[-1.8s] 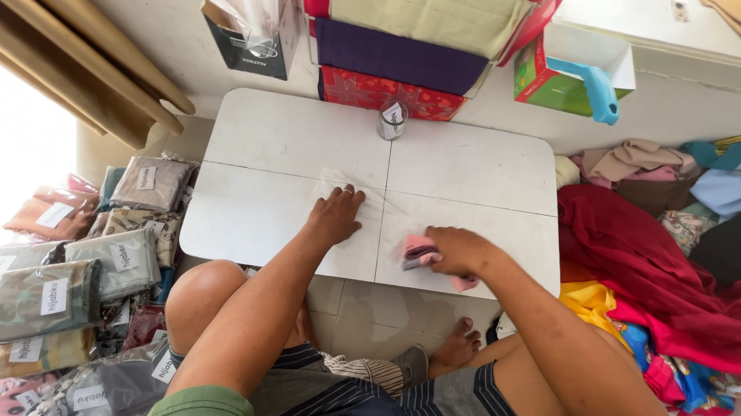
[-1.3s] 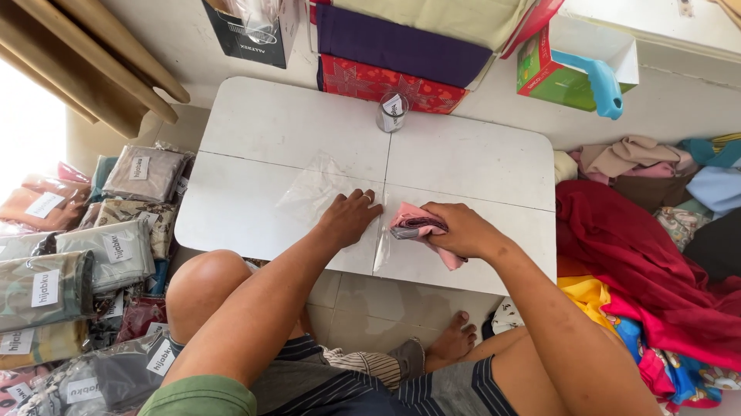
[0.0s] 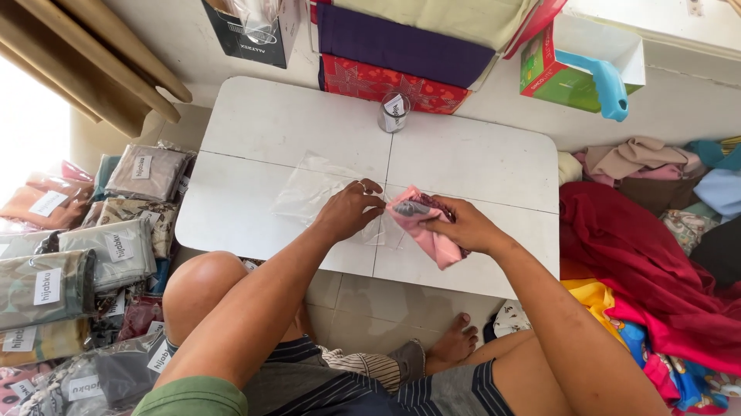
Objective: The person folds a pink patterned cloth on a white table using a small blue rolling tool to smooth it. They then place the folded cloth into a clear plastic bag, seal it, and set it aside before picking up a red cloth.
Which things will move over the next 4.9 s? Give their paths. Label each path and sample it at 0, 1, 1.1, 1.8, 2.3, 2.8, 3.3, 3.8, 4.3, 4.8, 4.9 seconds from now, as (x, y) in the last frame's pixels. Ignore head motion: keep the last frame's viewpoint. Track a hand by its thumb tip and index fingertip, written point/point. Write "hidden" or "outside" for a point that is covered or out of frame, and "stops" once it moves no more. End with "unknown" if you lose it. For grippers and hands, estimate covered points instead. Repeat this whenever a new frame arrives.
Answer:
folded pink patterned cloth: (426, 226) (424, 218) (423, 225) (423, 192) (411, 200) (387, 190) (383, 177) (396, 190) (397, 196) (387, 199) (386, 200)
clear plastic bag: (324, 199) (324, 199) (316, 203) (358, 162) (343, 164) (337, 170) (313, 151) (335, 150) (349, 154) (349, 164) (344, 162)
left hand: (378, 211)/(380, 211) (391, 203)/(408, 176) (392, 203)/(408, 177) (419, 197)/(400, 155) (379, 180)/(378, 176) (338, 165)/(371, 169) (322, 154)/(368, 153) (343, 152)/(388, 162) (352, 158)/(398, 176) (332, 148)/(363, 171) (335, 150)/(355, 175)
right hand: (427, 227)/(420, 219) (422, 226)/(422, 202) (423, 229)/(419, 208) (426, 204)/(438, 192) (409, 211)/(410, 181) (378, 243)/(386, 187) (366, 236)/(385, 180) (378, 260)/(373, 187) (394, 230)/(377, 178) (382, 241)/(383, 207) (391, 233)/(381, 214)

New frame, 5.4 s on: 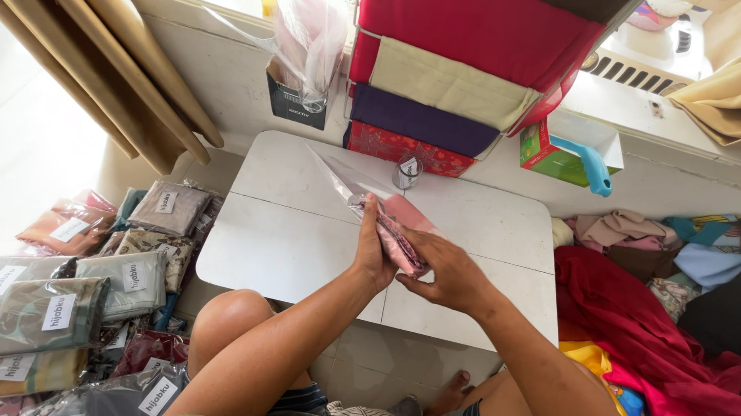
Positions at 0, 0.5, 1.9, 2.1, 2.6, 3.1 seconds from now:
folded pink patterned cloth: (399, 232) (420, 228) (427, 255) (426, 257) (411, 252) (415, 219)
clear plastic bag: (368, 203) (424, 228) (430, 249) (429, 250) (424, 243) (430, 186)
left hand: (362, 200)/(385, 210) (376, 198)/(345, 181) (415, 236)/(405, 229) (412, 235)/(404, 229) (431, 229)/(416, 226) (392, 238)/(394, 225)
right hand: (398, 275)/(400, 233) (453, 240)/(453, 227) (478, 236)/(478, 234) (477, 234)/(477, 234) (422, 284)/(437, 214) (437, 241)/(436, 222)

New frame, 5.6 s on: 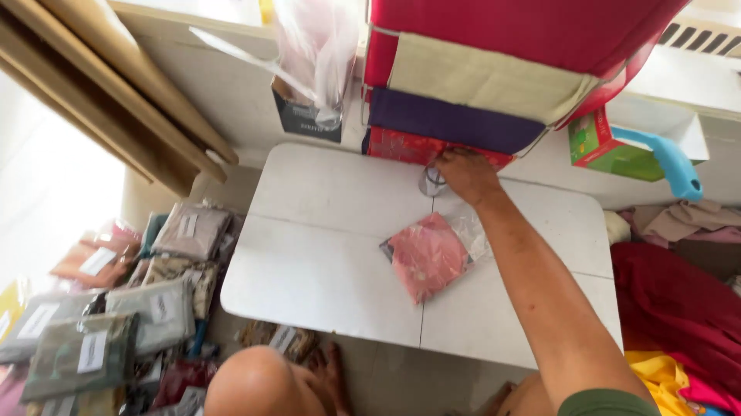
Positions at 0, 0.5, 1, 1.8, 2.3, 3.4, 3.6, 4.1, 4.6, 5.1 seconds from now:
folded pink patterned cloth: (427, 255) (427, 255) (427, 255) (441, 259) (431, 265) (424, 259) (421, 267) (443, 266) stops
clear plastic bag: (441, 247) (441, 247) (441, 247) (469, 247) (447, 254) (438, 252) (433, 262) (463, 255) (479, 258) (474, 259)
white hijabku label: hidden hidden (483, 152) (521, 213) (496, 224) (465, 234) (461, 237) (510, 242) (497, 247) (494, 249)
right hand: (442, 169)/(440, 170) (472, 174)/(469, 164) (491, 150)/(493, 138) (526, 214)/(527, 187) (502, 219)/(500, 212) (475, 241)/(464, 223) (467, 253)/(458, 234) (516, 246)/(509, 229) (504, 257)/(505, 245) (493, 265)/(500, 248)

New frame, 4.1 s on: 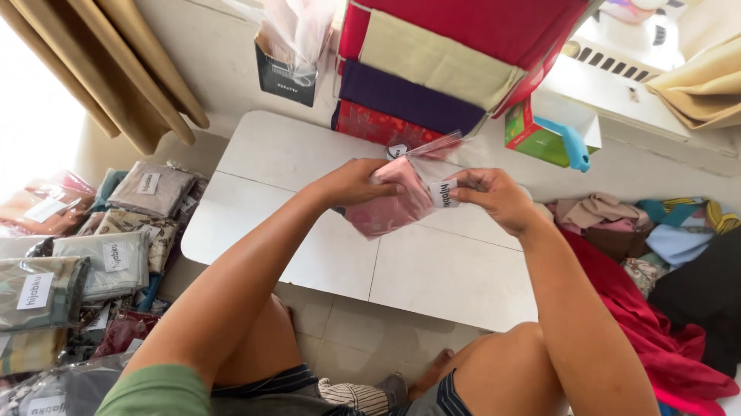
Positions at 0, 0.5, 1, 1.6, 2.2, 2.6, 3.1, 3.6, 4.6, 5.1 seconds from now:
folded pink patterned cloth: (388, 200) (393, 193) (392, 204) (393, 204) (390, 208) (388, 210) (389, 218) (385, 212) (398, 206) (387, 191)
clear plastic bag: (404, 188) (417, 188) (415, 198) (415, 198) (411, 202) (404, 204) (403, 211) (406, 203) (423, 198) (411, 174)
white hijabku label: (446, 194) (435, 197) (433, 203) (420, 208) (411, 214) (405, 218) (409, 219) (399, 223) (396, 220) (386, 205)
left hand: (402, 192)/(397, 179) (416, 190)/(405, 175) (414, 197)/(403, 188) (418, 195)/(400, 196) (418, 195)/(401, 198) (416, 200)/(403, 199) (410, 229)/(404, 201) (396, 214)/(397, 193) (391, 214)/(402, 193) (376, 196)/(385, 179)
right hand: (450, 197)/(446, 185) (439, 204)/(441, 195) (432, 216)/(438, 202) (424, 218)/(428, 210) (419, 223)/(424, 214) (416, 222)/(418, 220) (420, 223)/(419, 222) (422, 219)/(423, 206) (472, 167)/(471, 176) (473, 190)/(478, 184)

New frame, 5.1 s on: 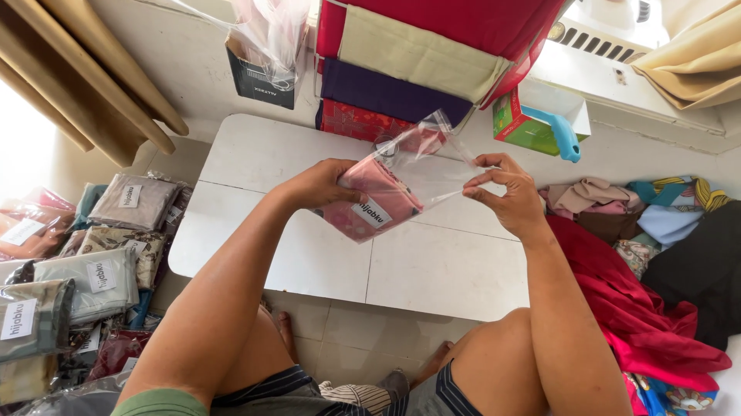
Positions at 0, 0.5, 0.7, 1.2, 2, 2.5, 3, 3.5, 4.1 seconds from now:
folded pink patterned cloth: (370, 201) (386, 203) (385, 217) (383, 219) (379, 227) (375, 238) (382, 214) stops
clear plastic bag: (395, 183) (399, 186) (395, 203) (388, 206) (384, 201) (378, 219) (381, 204) (378, 208) (383, 210)
white hijabku label: (372, 213) (391, 215) (389, 227) (386, 229) (381, 235) (379, 246) hidden hidden hidden
left hand: (361, 204)/(369, 185) (379, 207)/(383, 181) (369, 213)/(373, 202) (362, 212)/(367, 194) (357, 195)/(355, 211) (350, 203)/(350, 182) (347, 201)/(349, 206) (345, 200)/(332, 190) (372, 240)/(368, 177)
right hand: (460, 193)/(465, 186) (423, 203)/(423, 187) (417, 215)/(415, 199) (412, 220)/(410, 206) (418, 204)/(410, 206) (416, 213)/(426, 190) (418, 211)/(411, 202) (405, 236)/(405, 209) (412, 220)/(406, 207)

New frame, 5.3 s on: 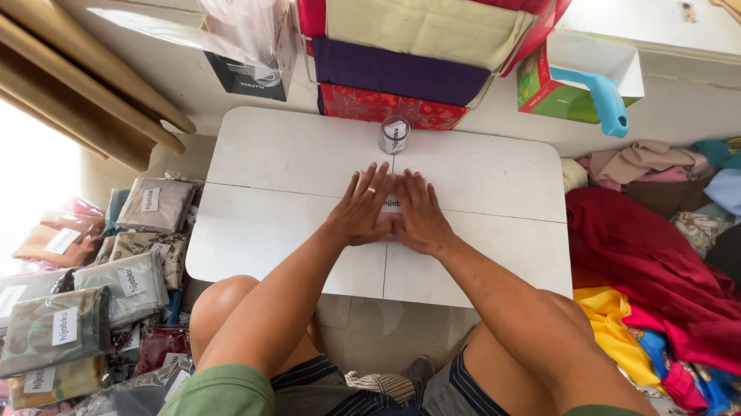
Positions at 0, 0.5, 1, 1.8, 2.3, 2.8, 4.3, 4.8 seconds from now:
left hand: (382, 213)/(361, 180) (389, 243)/(381, 185) (386, 255)/(391, 192) (385, 255)/(391, 192) (386, 255)/(391, 192) (385, 255)/(391, 192) (395, 248)/(393, 190) (393, 246)/(390, 190)
right hand: (397, 219)/(420, 182) (389, 237)/(407, 186) (388, 246)/(403, 188) (389, 246)/(402, 188) (390, 246)/(401, 188) (389, 246)/(400, 189) (379, 231)/(397, 188) (380, 232)/(395, 188)

